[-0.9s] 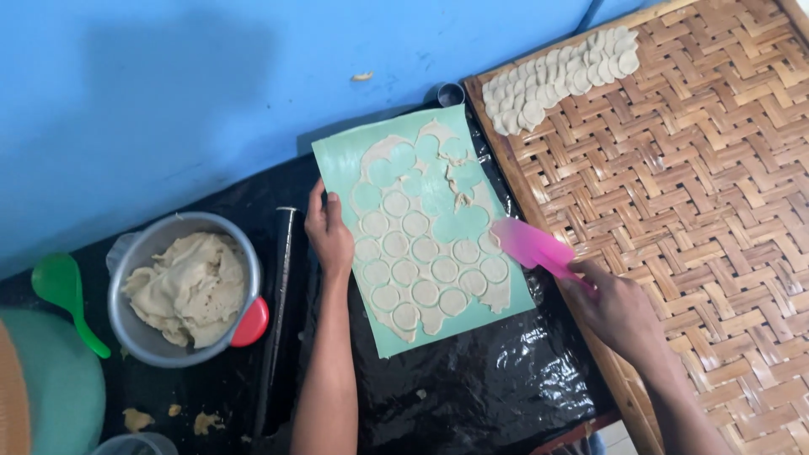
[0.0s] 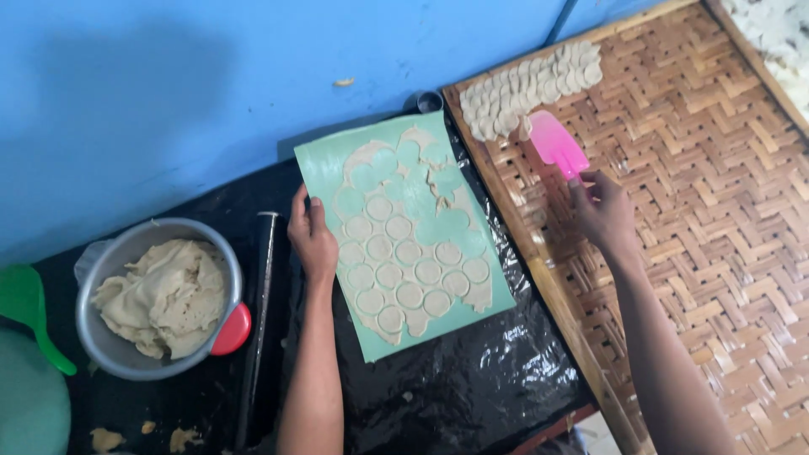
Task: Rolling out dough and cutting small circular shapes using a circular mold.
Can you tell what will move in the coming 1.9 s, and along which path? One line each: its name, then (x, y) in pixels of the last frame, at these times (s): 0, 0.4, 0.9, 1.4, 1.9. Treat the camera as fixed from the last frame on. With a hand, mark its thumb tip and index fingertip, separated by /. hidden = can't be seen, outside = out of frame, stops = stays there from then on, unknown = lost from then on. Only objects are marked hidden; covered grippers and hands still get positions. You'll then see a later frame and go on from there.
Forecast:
pink spatula: (560, 148) (556, 135) (563, 127) (496, 232) (508, 245)
green sheet with cut dough: (404, 233) (407, 235) (404, 233) (391, 213) (382, 207)
left hand: (317, 200)/(313, 182) (318, 199)/(315, 182) (319, 208)/(315, 190) (310, 189)/(301, 171) (301, 189)/(294, 171)
right hand: (574, 181)/(582, 178) (568, 167)/(578, 162) (581, 168)/(585, 150) (522, 261)/(529, 246) (537, 276)/(544, 258)

